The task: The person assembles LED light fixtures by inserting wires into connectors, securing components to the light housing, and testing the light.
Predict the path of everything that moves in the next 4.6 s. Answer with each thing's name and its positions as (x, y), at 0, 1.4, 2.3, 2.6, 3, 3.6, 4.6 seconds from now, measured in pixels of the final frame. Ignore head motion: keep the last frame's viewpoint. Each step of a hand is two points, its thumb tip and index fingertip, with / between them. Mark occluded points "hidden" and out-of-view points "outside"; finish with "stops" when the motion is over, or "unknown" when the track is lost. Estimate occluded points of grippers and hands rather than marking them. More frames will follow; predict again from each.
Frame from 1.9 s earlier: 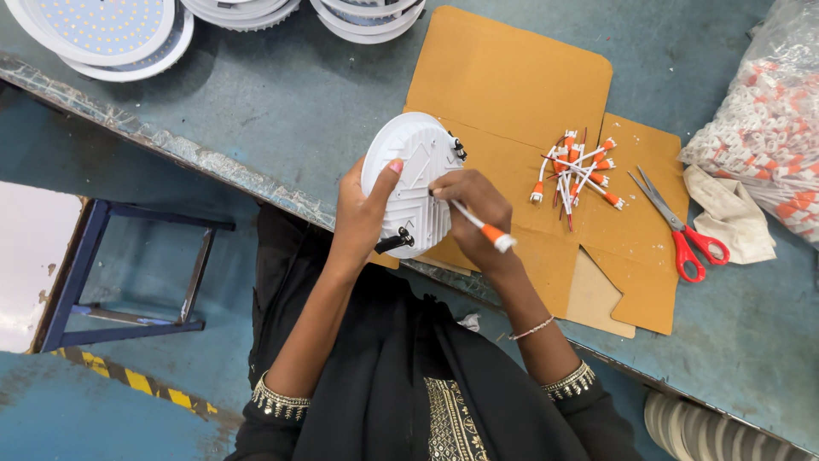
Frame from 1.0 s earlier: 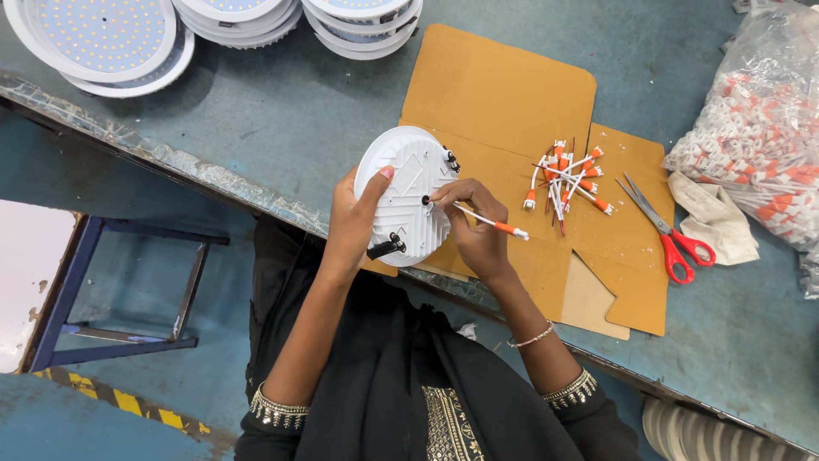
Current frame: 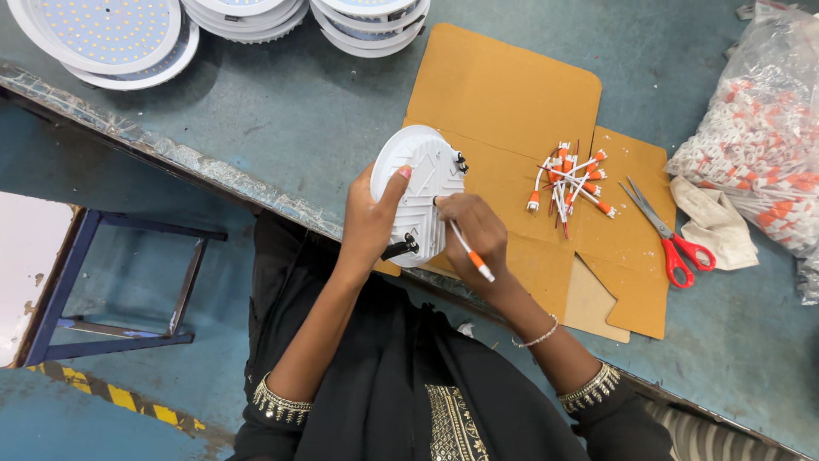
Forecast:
round white LED light housing: (416, 196) (430, 193) (439, 203) (434, 206) (432, 203) (265, 118) (479, 100)
white wire with orange connector: (468, 250) (500, 216) (495, 224) (492, 226) (459, 228) (258, 150) (470, 159)
left hand: (406, 172)/(411, 167) (426, 174)/(430, 168) (435, 184)/(438, 173) (431, 183)/(435, 172) (451, 212)/(428, 182) (269, 146)/(240, 118) (419, 140)/(456, 115)
right hand: (449, 212)/(446, 215) (460, 206)/(461, 201) (462, 219)/(463, 210) (466, 223)/(467, 215) (455, 217)/(456, 213) (452, 212)/(450, 199) (504, 123)/(496, 109)

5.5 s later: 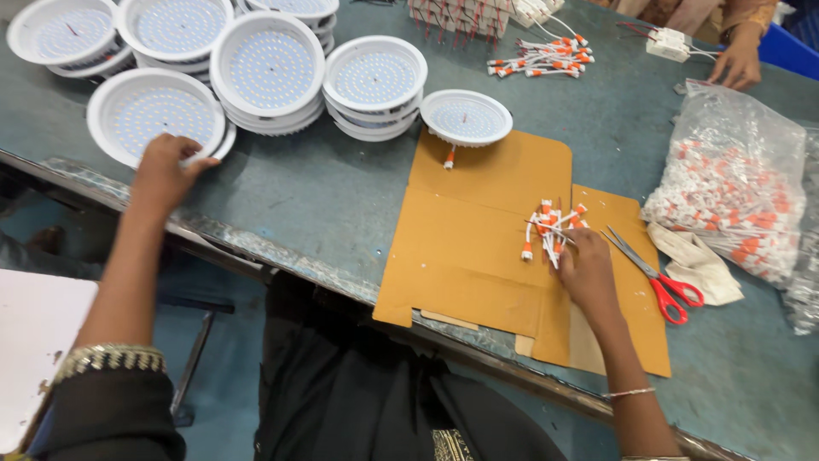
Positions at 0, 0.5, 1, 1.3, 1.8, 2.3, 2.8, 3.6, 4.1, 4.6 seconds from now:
round white LED light housing: (156, 118) (157, 101) (317, 193) (418, 251) (425, 250) (429, 251) (430, 253) stops
white wire with orange connector: hidden (568, 248) (590, 219) (587, 217) (499, 246) (503, 255) (505, 255) (508, 251) (503, 278) (504, 283)
white wire with orange connector: hidden hidden (561, 191) (509, 196) stops
left hand: (224, 156)/(203, 139) (154, 96)/(137, 96) unknown
right hand: (559, 247)/(561, 230) (564, 250)/(572, 246) (607, 239)/(597, 243) (598, 255)/(584, 243) (462, 256)/(459, 253) (456, 255)/(461, 251) (454, 260)/(462, 256) (459, 259)/(469, 258) (461, 265)/(466, 262) (459, 265)/(461, 258)

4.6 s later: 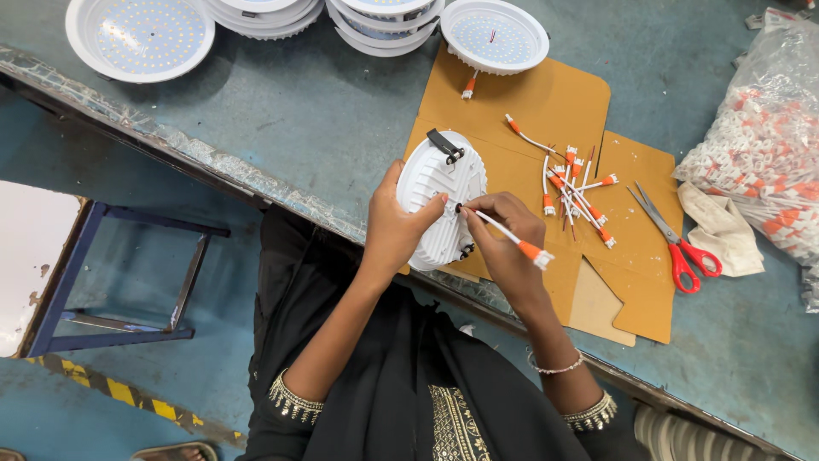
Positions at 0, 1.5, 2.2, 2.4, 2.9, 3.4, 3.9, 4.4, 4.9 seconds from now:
white wire with orange connector: (512, 238) (526, 206) (491, 245) (501, 243) (513, 216) (511, 198) (511, 215) (514, 190) (544, 215)
left hand: (446, 196)/(427, 179) (448, 197)/(434, 175) (441, 193)/(430, 170) (441, 194)/(431, 169) (441, 192)/(430, 171) (442, 190)/(432, 167) (440, 189)/(429, 167) (438, 187)/(430, 165) (466, 246)/(475, 219)
right hand: (465, 214)/(469, 206) (467, 208)/(468, 211) (459, 213)/(465, 209) (460, 215)/(463, 207) (467, 210)/(468, 207) (463, 202)/(470, 204) (468, 212)/(462, 205) (457, 197)/(465, 206) (527, 219)/(496, 199)

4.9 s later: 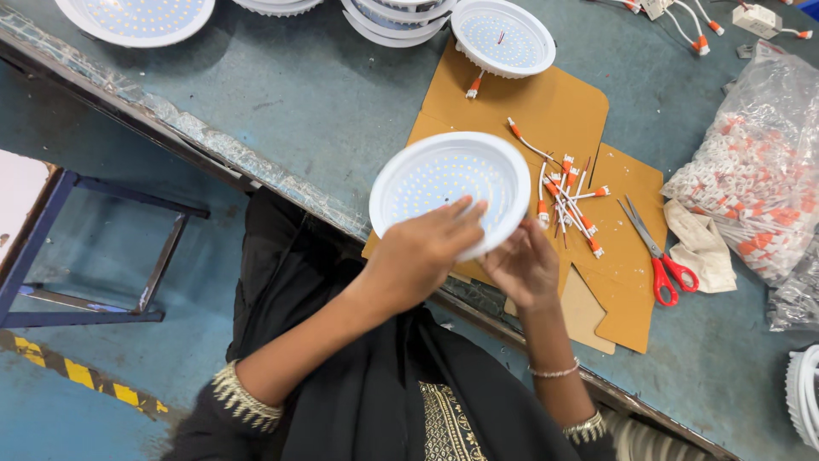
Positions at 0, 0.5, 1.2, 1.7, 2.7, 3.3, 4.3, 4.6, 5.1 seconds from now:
round white LED light housing: (449, 196) (444, 227) (433, 245) (446, 252) (448, 237) (454, 244) (447, 231) (453, 236) (450, 228)
white wire with orange connector: (539, 223) (528, 245) hidden hidden hidden hidden hidden hidden hidden
left hand: (460, 248)/(473, 221) (391, 231)/(379, 199) (399, 244)/(400, 228) (408, 250)/(409, 233) (403, 237)/(406, 220) (408, 241)/(410, 223) (402, 234)/(405, 216) stops
right hand: (522, 225)/(491, 203) (499, 262)/(480, 233) (472, 301)/(475, 278) (456, 265)/(452, 242) (456, 244)/(452, 220) (461, 248)/(458, 224) (480, 232)/(477, 207) (477, 245)/(474, 219) (475, 230)/(473, 204)

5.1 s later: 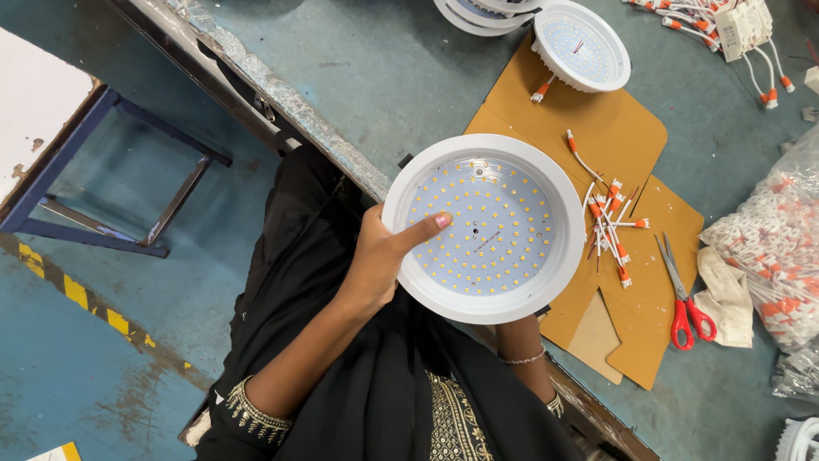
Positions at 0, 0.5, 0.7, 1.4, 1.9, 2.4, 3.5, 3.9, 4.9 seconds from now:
round white LED light housing: (484, 228) (480, 226) (479, 223) (495, 241) (499, 249) (496, 249) (539, 169) (615, 19) (590, 39)
round white LED light housing: hidden hidden hidden hidden hidden hidden outside outside (346, 115)
white wire with orange connector: hidden hidden hidden hidden hidden hidden hidden (608, 73) (584, 84)
left hand: (445, 224)/(447, 204) (445, 220)/(445, 202) (443, 216)/(444, 196) (458, 230)/(459, 207) (462, 236)/(462, 212) (460, 238)/(462, 213) (486, 164)/(490, 155) (282, 12)/outside (323, 101)/(325, 69)
right hand: (505, 235)/(506, 208) (513, 232)/(514, 206) (512, 247)/(511, 217) (555, 261)/(546, 237) (567, 250)/(554, 223) (564, 254)/(548, 229) (607, 183)/(581, 177) (651, 32)/(632, 31) (567, 230)/(577, 223)

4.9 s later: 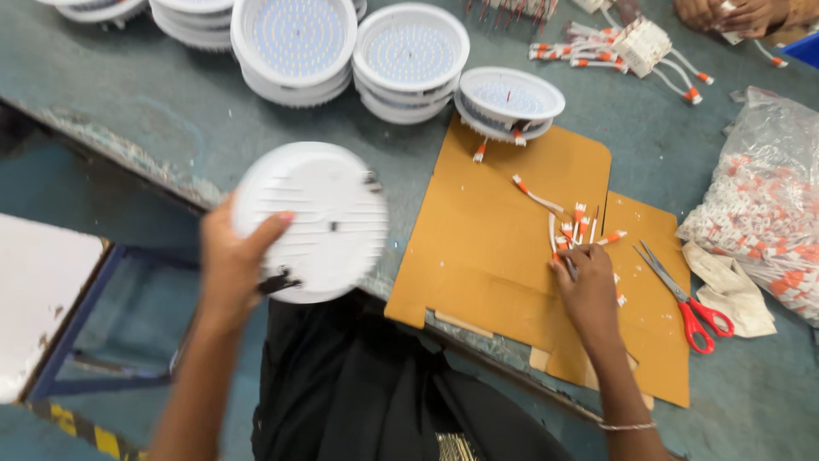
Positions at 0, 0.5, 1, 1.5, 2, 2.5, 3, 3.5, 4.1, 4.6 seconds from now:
round white LED light housing: (311, 223) (452, 257) (450, 256) (450, 255) (450, 254) (449, 255) (450, 254) (494, 260) (489, 294) (497, 283)
white wire with orange connector: hidden (591, 252) (557, 247) (528, 248) (503, 258) (500, 259) (498, 257) (495, 275) (492, 295) (497, 279)
left hand: (289, 217)/(287, 189) (430, 244)/(432, 224) (428, 246)/(431, 226) (430, 246)/(433, 228) (431, 245)/(434, 227) (432, 245)/(435, 224) (441, 250)/(436, 227) (501, 299)/(482, 275) (501, 349)/(491, 337) (498, 343)/(499, 333)
right hand: (554, 262)/(562, 252) (586, 256)/(589, 248) (556, 233)/(543, 214) (512, 245)/(502, 247) (482, 261)/(483, 257) (476, 260)/(480, 254) (479, 260)/(484, 256) (515, 277)/(514, 263) (521, 306)/(521, 283) (533, 294)/(524, 269)

